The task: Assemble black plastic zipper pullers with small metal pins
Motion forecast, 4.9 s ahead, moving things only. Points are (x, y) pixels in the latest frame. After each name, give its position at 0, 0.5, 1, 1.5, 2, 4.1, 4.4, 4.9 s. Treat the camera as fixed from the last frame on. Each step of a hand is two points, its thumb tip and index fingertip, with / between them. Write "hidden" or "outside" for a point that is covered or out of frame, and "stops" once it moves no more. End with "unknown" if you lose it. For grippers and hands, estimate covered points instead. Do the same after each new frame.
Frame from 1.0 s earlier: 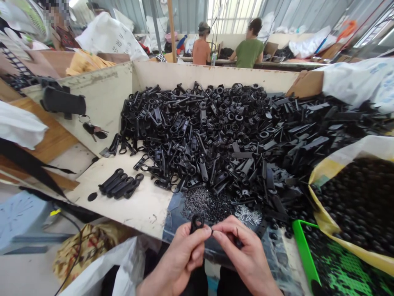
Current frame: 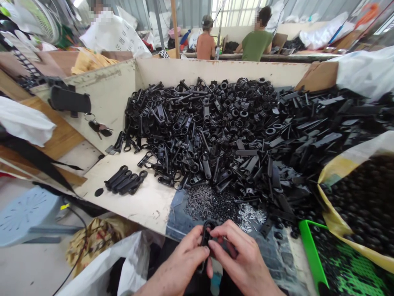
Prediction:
black plastic puller with ring end: (206, 238) (206, 233) (207, 234) (205, 235) (201, 231) hidden (202, 220) (202, 214)
flat black plastic cover plate: hidden hidden hidden hidden hidden (247, 151) (249, 160) (208, 219)
thin metal pin tool: (225, 235) (218, 236) (221, 242) (223, 250) (212, 238) (242, 158) hidden hidden
left hand: (212, 251)/(214, 235) (213, 242)/(218, 231) (213, 240)/(219, 233) (214, 235)/(215, 236) (208, 229)/(210, 230) unknown
right hand: (214, 240)/(211, 241) (214, 237)/(213, 239) (216, 238)/(212, 246) (217, 241)/(210, 246) (227, 252)/(209, 240) (259, 166)/(246, 160) (249, 163)/(246, 158) (208, 222)/(207, 207)

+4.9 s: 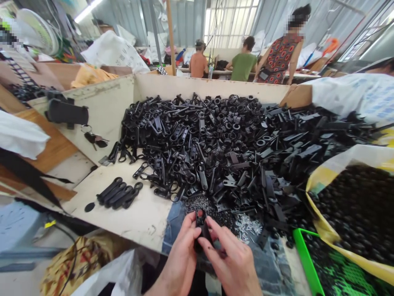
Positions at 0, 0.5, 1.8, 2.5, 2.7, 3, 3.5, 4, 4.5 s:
black plastic puller with ring end: (201, 228) (201, 230) (206, 246) (203, 244) (205, 246) (209, 248) (213, 256) (217, 253) (193, 232)
thin metal pin tool: hidden hidden (230, 235) (221, 242) (226, 247) (228, 248) (230, 261) (237, 237) (212, 226)
left hand: (201, 227)/(199, 213) (197, 225)/(200, 222) (205, 255)/(199, 222) (200, 252)/(195, 222) (202, 251)/(193, 219) (209, 264)/(207, 239) (216, 271)/(217, 242) (206, 256)/(204, 228) (190, 244)/(190, 262)
right hand: (207, 236)/(206, 220) (206, 235)/(205, 235) (209, 240)/(210, 249) (200, 244)/(199, 258) (202, 245)/(199, 253) (204, 249)/(201, 253) (206, 258)/(200, 259) (213, 239)/(206, 242) (187, 228)/(189, 237)

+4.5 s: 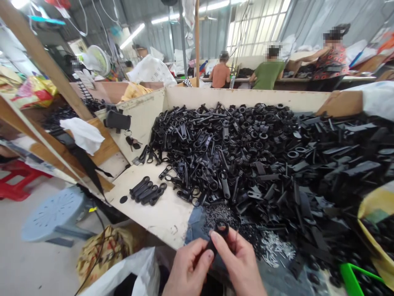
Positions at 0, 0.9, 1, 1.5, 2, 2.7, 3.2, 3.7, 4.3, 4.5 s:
black plastic puller with ring end: (217, 237) (159, 196) (164, 200) stops
black plastic puller with ring end: hidden (239, 189) (248, 190) (207, 216) (202, 224) (230, 262) (235, 256) (234, 260) (246, 285) (227, 267)
thin metal pin tool: (236, 235) hidden hidden hidden hidden hidden hidden hidden (277, 277) (266, 267)
left hand: (213, 248)/(212, 268) (156, 202)/(150, 194) (163, 203)/(157, 197) (216, 204)/(207, 200) (210, 209)/(207, 209) (240, 250)/(247, 249) (251, 261)/(248, 252) (248, 263)/(249, 264) (248, 291)/(256, 271) (233, 276)/(230, 238)
right hand: (211, 231)/(212, 241) (249, 193)/(244, 189) (259, 197)/(254, 192) (232, 199)/(226, 196) (237, 173)/(234, 173) (248, 242)/(236, 236) (250, 254)/(239, 247) (249, 266)/(239, 256) (258, 281)/(242, 248) (240, 262)/(231, 243)

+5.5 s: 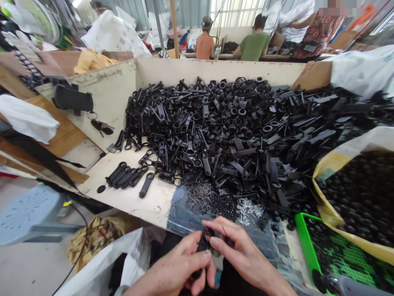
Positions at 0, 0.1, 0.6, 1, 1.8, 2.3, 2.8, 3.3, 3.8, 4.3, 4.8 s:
black plastic puller with ring end: (201, 249) (201, 251) (191, 212) (190, 215) (181, 217) (184, 219) (186, 220) (189, 223) (193, 227) (197, 231) (199, 226)
thin metal pin tool: (224, 231) (224, 232) hidden hidden (221, 211) (224, 215) (226, 218) (227, 221) (228, 223) (211, 229) (209, 226)
left hand: (215, 250)/(216, 242) (215, 252)/(217, 249) (189, 216)/(192, 219) (189, 216)/(193, 217) (196, 212)/(193, 222) (200, 212)/(196, 225) (203, 214)/(199, 226) (205, 218)/(200, 229) (208, 219)/(198, 233) (201, 250)/(199, 222) (202, 240)/(207, 227)
right hand: (212, 238)/(202, 224) (213, 241)/(204, 226) (226, 222)/(222, 227) (210, 216)/(205, 221) (203, 212)/(203, 219) (203, 218)/(202, 223) (206, 220)/(205, 224) (208, 225)/(204, 230) (209, 226)/(207, 228) (210, 227)/(208, 228) (208, 224)/(205, 227)

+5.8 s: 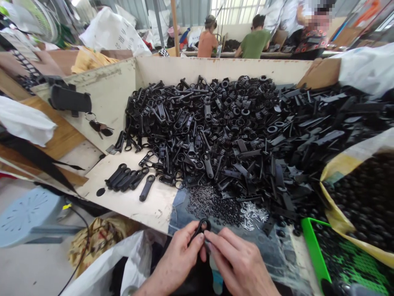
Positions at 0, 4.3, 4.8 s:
black plastic puller with ring end: (200, 230) (215, 226) (217, 234)
right hand: (217, 245)/(205, 237) (217, 211)/(210, 208) (224, 220)/(215, 221)

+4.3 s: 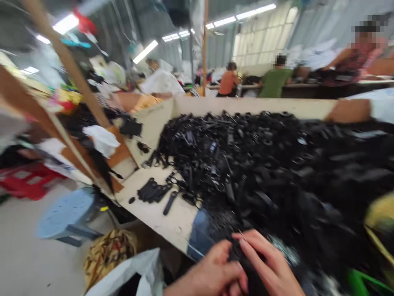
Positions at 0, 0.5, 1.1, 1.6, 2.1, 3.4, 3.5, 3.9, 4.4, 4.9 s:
black plastic puller with ring end: (239, 257) (241, 266) (234, 280) (220, 268) (212, 247) (218, 240) (220, 243) (229, 255) (233, 259) (232, 261)
flat black plastic cover plate: hidden hidden hidden outside (246, 262) (239, 252) (234, 261) (234, 267) (236, 272) (234, 278)
thin metal pin tool: hidden (251, 244) (294, 269) (260, 254) (233, 243) hidden hidden (258, 257) (262, 267) hidden
right hand: (241, 239)/(233, 236) (249, 251)/(239, 251) (304, 280)/(295, 275) (281, 274)/(273, 275) (238, 247)/(235, 257) (246, 251)/(235, 251) (238, 259)/(229, 254) (239, 257)/(237, 263) (241, 264)/(237, 265) (239, 266)/(238, 266)

